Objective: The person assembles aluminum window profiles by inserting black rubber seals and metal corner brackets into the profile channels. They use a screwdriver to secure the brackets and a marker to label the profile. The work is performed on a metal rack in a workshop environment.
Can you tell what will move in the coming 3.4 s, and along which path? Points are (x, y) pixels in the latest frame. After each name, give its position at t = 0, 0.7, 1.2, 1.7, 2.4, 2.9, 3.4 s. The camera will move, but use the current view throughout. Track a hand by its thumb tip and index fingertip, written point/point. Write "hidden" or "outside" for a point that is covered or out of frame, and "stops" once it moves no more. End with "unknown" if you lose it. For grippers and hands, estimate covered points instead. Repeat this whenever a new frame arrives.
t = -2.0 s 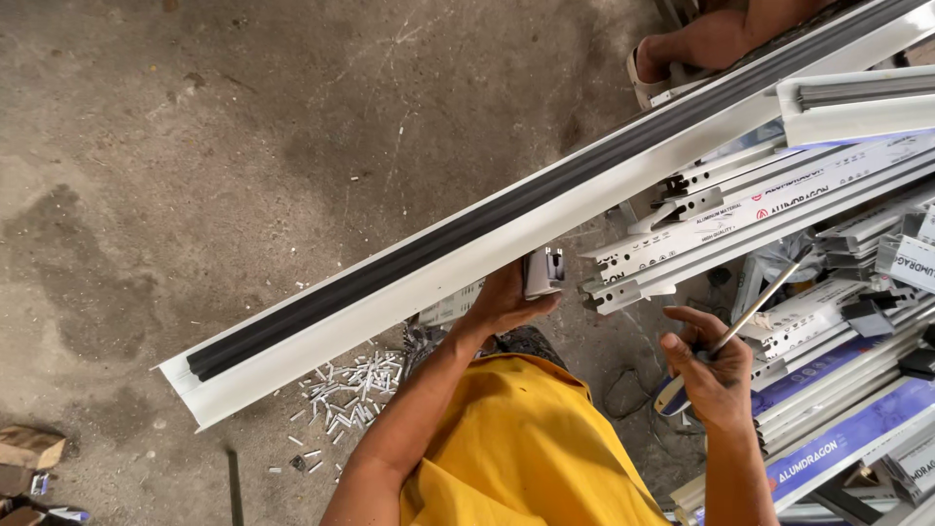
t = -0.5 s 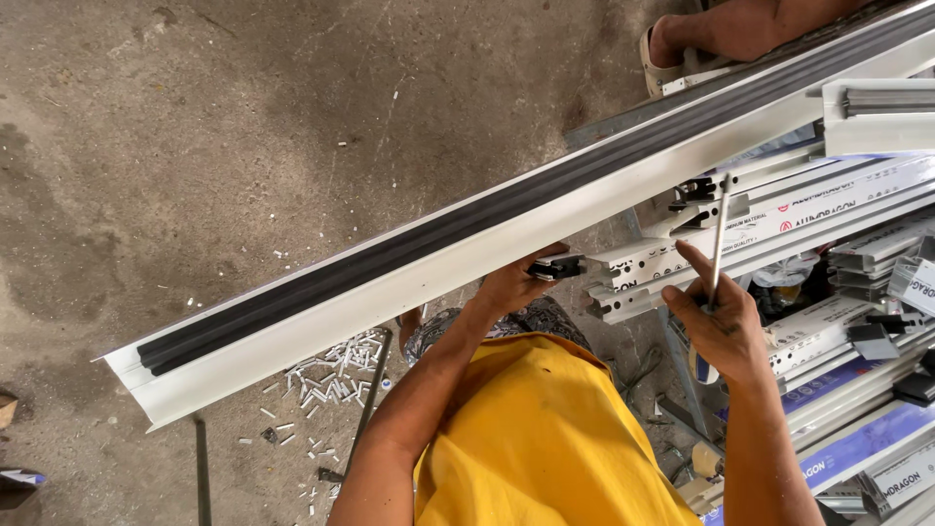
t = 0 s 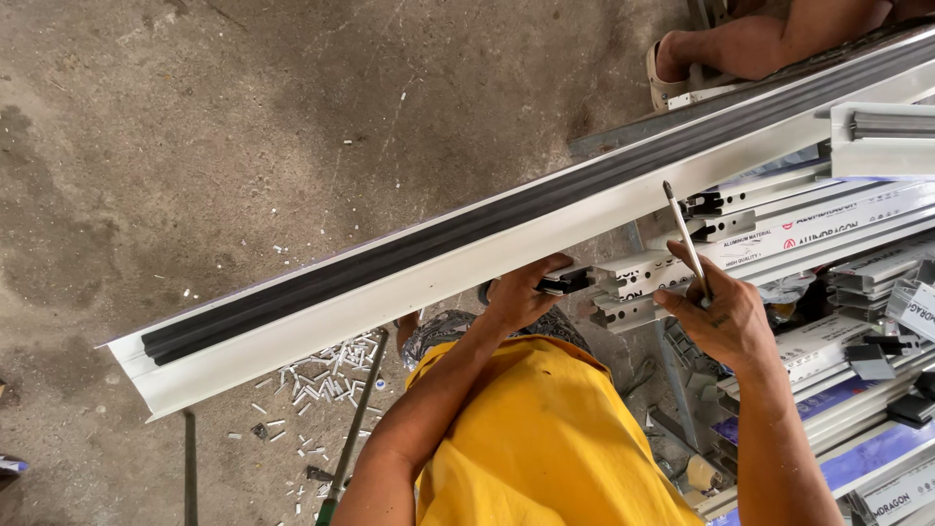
blue and white screwdriver: (698, 275) (705, 269) (712, 269) (711, 267) (912, 400) (869, 401) (826, 416)
white aluminum profile with black end insert: (561, 282) (581, 280) (594, 274) (593, 277) hidden hidden hidden
black corner bracket block: (869, 362) (869, 362) (869, 362) (869, 362) (869, 362) (860, 378) (850, 371)
left hand: (567, 289)/(569, 262) (586, 284)/(590, 260) (597, 280)/(604, 253) (592, 285)/(618, 252) (576, 293)/(595, 264) (560, 301)/(586, 256) (604, 290)/(626, 257)
right hand: (659, 298)/(677, 247) (657, 294)/(676, 253) (657, 295)/(676, 255) (657, 295)/(673, 252) (867, 377)/(892, 374) (834, 385)/(860, 376) (811, 374)/(833, 364)

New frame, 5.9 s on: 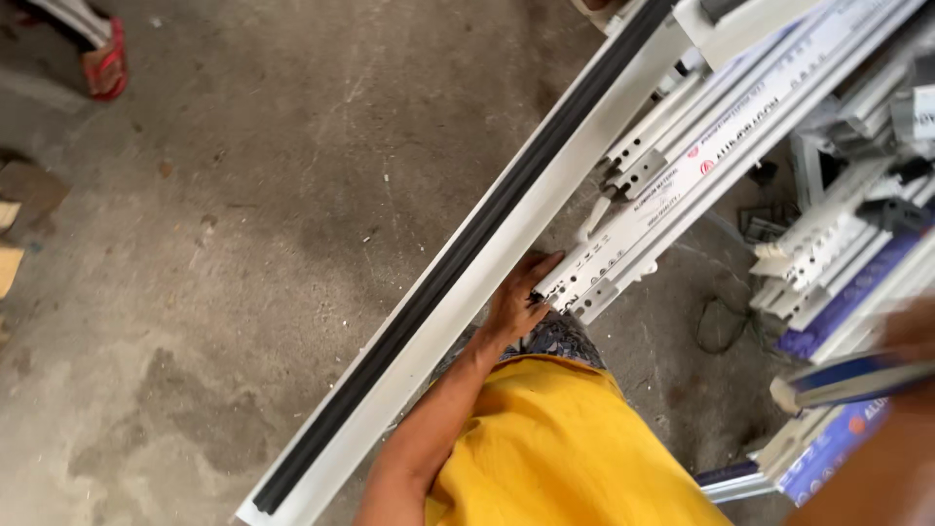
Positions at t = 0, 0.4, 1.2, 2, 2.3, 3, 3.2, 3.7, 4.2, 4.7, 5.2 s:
blue and white screwdriver: (898, 373) (516, 381) (521, 347) (535, 344) (536, 342) (534, 343) (541, 353) (575, 422) (593, 399) (577, 366) (553, 359)
white aluminum profile with black end insert: (538, 298) (539, 298) (514, 273) (514, 269) (512, 267) (513, 268) (511, 269) (504, 278) (500, 278) (497, 282) (447, 307)
black corner bracket with holes: hidden (522, 342) (536, 311) (542, 304) (540, 301) (542, 304) (543, 306) (543, 305) (543, 305) (543, 305) (552, 310)
left hand: (556, 298)/(558, 258) (562, 293)/(566, 258) (561, 295)/(568, 254) (557, 296)/(567, 257) (555, 291)/(567, 257) (557, 293)/(567, 263) (558, 300)/(567, 260) (558, 304)/(563, 260) (560, 310)/(564, 259) (540, 301)/(548, 269) (503, 344)/(529, 300)
right hand: (910, 369)/(908, 359) (528, 347)/(516, 366) (555, 320)/(525, 326) (540, 316)/(537, 307) (537, 310)/(541, 319) (546, 304)/(545, 319) (542, 317)/(541, 320) (558, 402)/(557, 389) (563, 368)/(568, 367) (568, 332)/(560, 325) (567, 318)/(553, 317)

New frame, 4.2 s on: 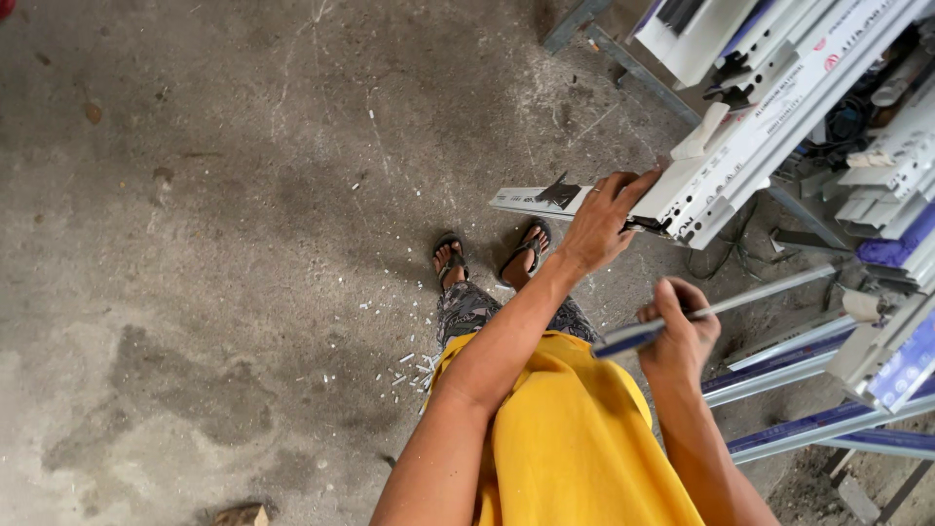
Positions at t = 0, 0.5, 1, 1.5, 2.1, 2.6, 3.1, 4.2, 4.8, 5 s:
blue and white screwdriver: (701, 313) (683, 282) (658, 278) (655, 282) (648, 285) (646, 288) (645, 289) (642, 287) stops
white aluminum profile with black end insert: (570, 203) (566, 208) (535, 239) (541, 233) (538, 236) (546, 238) (545, 242) (535, 251) (548, 247) (560, 251)
left hand: (637, 229)/(655, 169) (617, 223)/(628, 185) (601, 271)/(642, 215) (605, 274)/(650, 223) (606, 276)/(645, 220) (602, 274)/(647, 221) stops
right hand: (662, 287)/(665, 286) (671, 247)/(655, 242) (670, 232)/(653, 234) (666, 234)/(648, 237) (666, 231)/(642, 235) (671, 233)/(646, 237) (671, 237)/(646, 242) (667, 236)/(640, 236) (658, 235)/(633, 232) (654, 236)/(632, 233)

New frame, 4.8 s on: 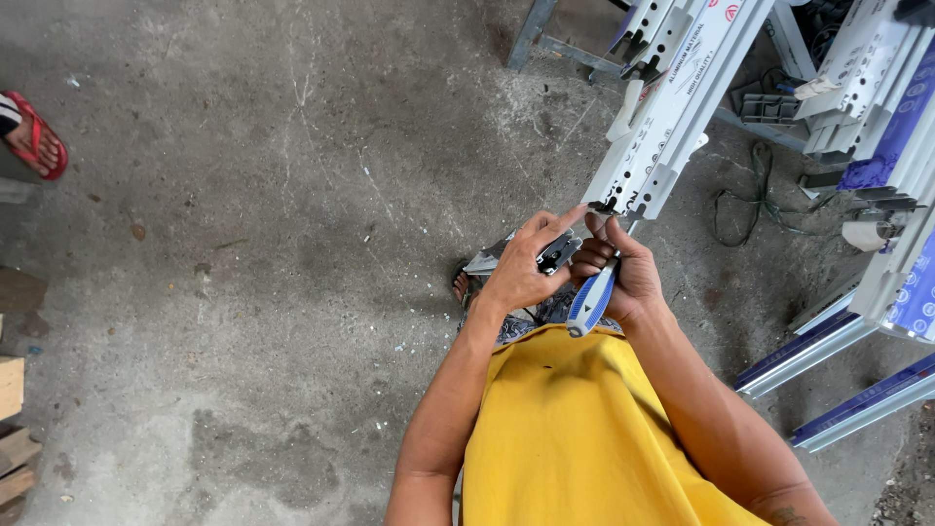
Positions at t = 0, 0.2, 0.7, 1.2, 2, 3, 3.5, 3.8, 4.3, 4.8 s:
blue and white screwdriver: (612, 264) (616, 263) (610, 264) (604, 274) (591, 287) (769, 222) (933, 2) (933, 12) outside outside
white aluminum profile with black end insert: (511, 253) (522, 254) (549, 255) (543, 261) (539, 287) (526, 261) (567, 150) (519, 153) (474, 169) (522, 153)
black corner bracket with holes: (602, 207) (602, 209) (596, 211) (593, 212) (577, 229) (560, 232) (601, 117) (560, 131) (511, 142) (562, 135)
black corner bracket block: hidden hidden hidden hidden hidden outside (904, 9) (898, 13) (869, 44) (869, 44)
left hand: (567, 269)/(586, 207) (567, 268)/(587, 207) (568, 263)/(586, 207) (556, 269)/(577, 223) (553, 296)/(570, 240) (556, 252)/(532, 223) (590, 148)/(574, 108) (548, 154)/(532, 121) (506, 163)/(481, 135) (549, 157)/(539, 130)
right hand: (616, 216)/(593, 219) (614, 218)/(594, 221) (609, 218)/(592, 217) (598, 233)/(581, 228) (585, 247)/(577, 255) (734, 204)/(707, 211) (882, 38)/(902, 5) (867, 48)/(898, 24) outside outside

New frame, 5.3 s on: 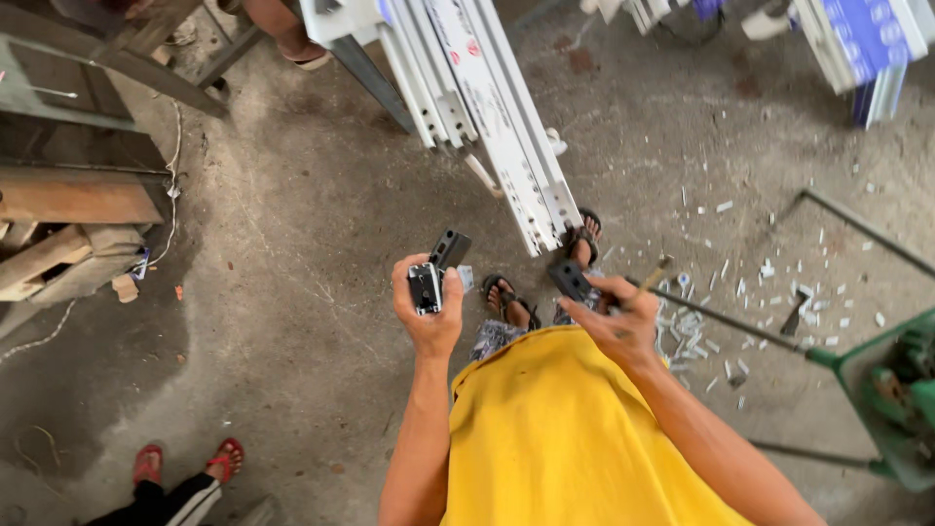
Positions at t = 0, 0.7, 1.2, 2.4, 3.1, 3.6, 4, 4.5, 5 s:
blue and white screwdriver: (636, 292) (596, 293) (585, 290) (596, 247) (564, 287) (586, 294) (577, 288) (604, 232) (583, 115)
white aluminum profile with black end insert: (428, 286) (424, 309) (425, 316) (491, 259) (469, 299) (451, 328) (452, 328) (416, 273) (422, 218)
black corner bracket with holes: (449, 250) (443, 276) (446, 284) (521, 279) (511, 296) (528, 303) (516, 296) (424, 243) (428, 167)
black corner bracket with holes: (571, 279) (556, 273) (550, 263) (577, 248) hidden hidden hidden (572, 244) (548, 150)
left hand: (452, 276)/(428, 264) (443, 297)/(421, 283) (445, 306)/(424, 292) (497, 283)/(535, 221) (495, 312)/(493, 282) (480, 334)/(472, 303) (481, 332)/(471, 290) (441, 251)/(416, 242) (444, 181)/(417, 178)
right hand: (569, 304)/(586, 284) (549, 283)/(567, 271) (539, 274)/(559, 264) (540, 256)/(555, 251) (523, 318)/(520, 287) (533, 325)/(533, 297) (522, 318)/(524, 284) (554, 249)/(548, 229) (538, 168)/(532, 148)

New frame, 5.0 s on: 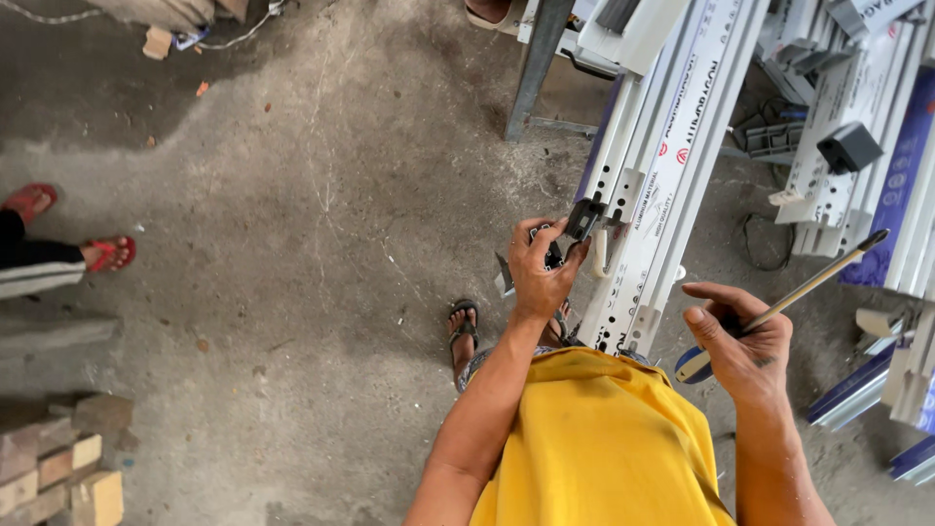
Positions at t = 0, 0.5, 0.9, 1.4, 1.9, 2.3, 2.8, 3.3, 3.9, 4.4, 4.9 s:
blue and white screwdriver: (771, 311) (770, 289) (765, 285) (761, 283) (768, 280) (763, 278) (760, 271) (654, 290) outside outside (895, 271)
white aluminum profile with black end insert: (538, 254) (514, 269) (512, 265) (509, 265) (502, 264) (503, 277) (489, 312) (468, 352) (485, 357) (501, 355) (508, 375)
black corner bracket with holes: (583, 221) (582, 211) (594, 204) (592, 203) (600, 202) (598, 203) (564, 240) (583, 306) (912, 65) hidden hidden
black corner bracket with holes: (726, 317) (725, 298) (724, 301) (715, 297) (723, 297) (717, 293) (718, 286) hidden hidden hidden hidden
left hand: (585, 243)/(566, 221) (592, 229)/(566, 209) (599, 222)/(576, 200) (601, 221)/(579, 203) (587, 215)/(576, 205) (591, 221)/(575, 206) (571, 260)/(548, 243) (568, 332)/(564, 295) (507, 339)/(502, 309) (532, 348)/(519, 321) (544, 365)/(526, 337)
right hand: (688, 312)/(692, 290) (686, 297)/(690, 276) (680, 302)/(687, 275) (673, 297)/(682, 275) (679, 287)/(687, 279) (677, 285)/(683, 277) (676, 281)/(681, 264) (606, 325)/(597, 289) (930, 80)/outside unknown

